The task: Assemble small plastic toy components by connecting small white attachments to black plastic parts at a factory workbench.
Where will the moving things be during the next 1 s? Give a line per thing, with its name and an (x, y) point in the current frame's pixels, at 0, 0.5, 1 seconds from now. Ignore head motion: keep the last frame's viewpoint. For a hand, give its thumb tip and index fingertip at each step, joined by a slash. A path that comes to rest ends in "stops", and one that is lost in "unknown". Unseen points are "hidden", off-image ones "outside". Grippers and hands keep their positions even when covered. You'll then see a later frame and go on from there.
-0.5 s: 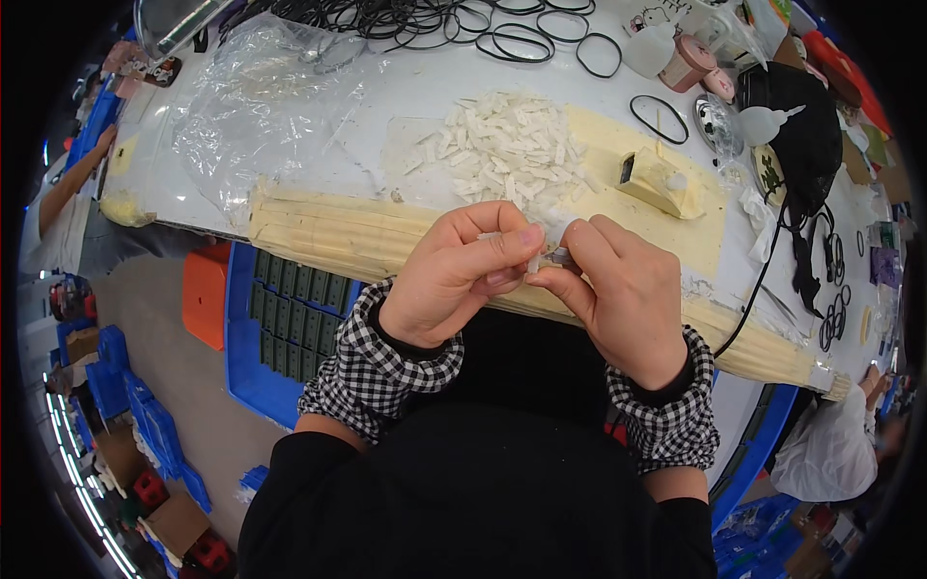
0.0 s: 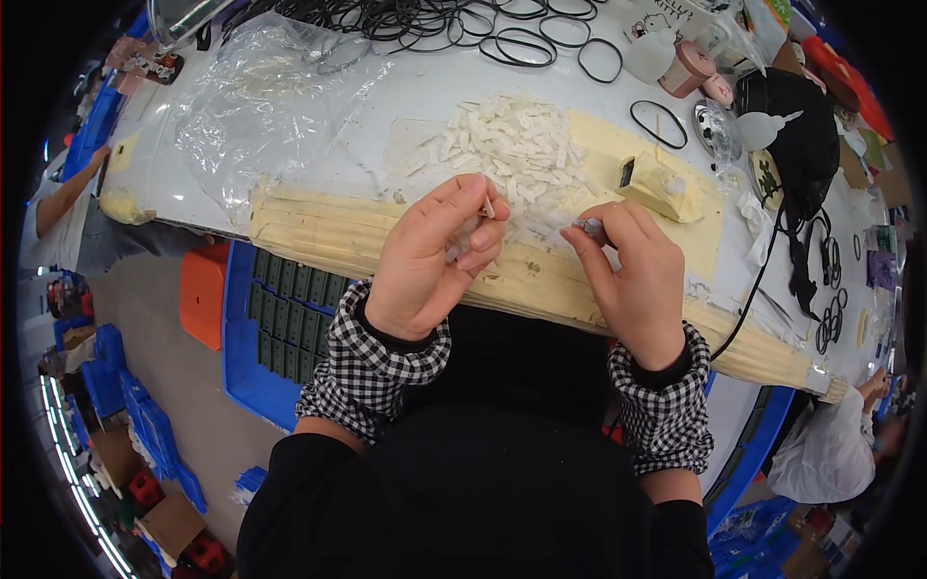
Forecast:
small white plastic piece: (488, 208) (501, 195) (541, 214)
small gray metal blade: (589, 227) (556, 228) (686, 302)
left hand: (474, 181)/(495, 202) (475, 184)/(501, 187) (527, 212)/(545, 219)
right hand: (568, 238)/(586, 231) (554, 235)/(564, 227) (661, 272)/(652, 288)

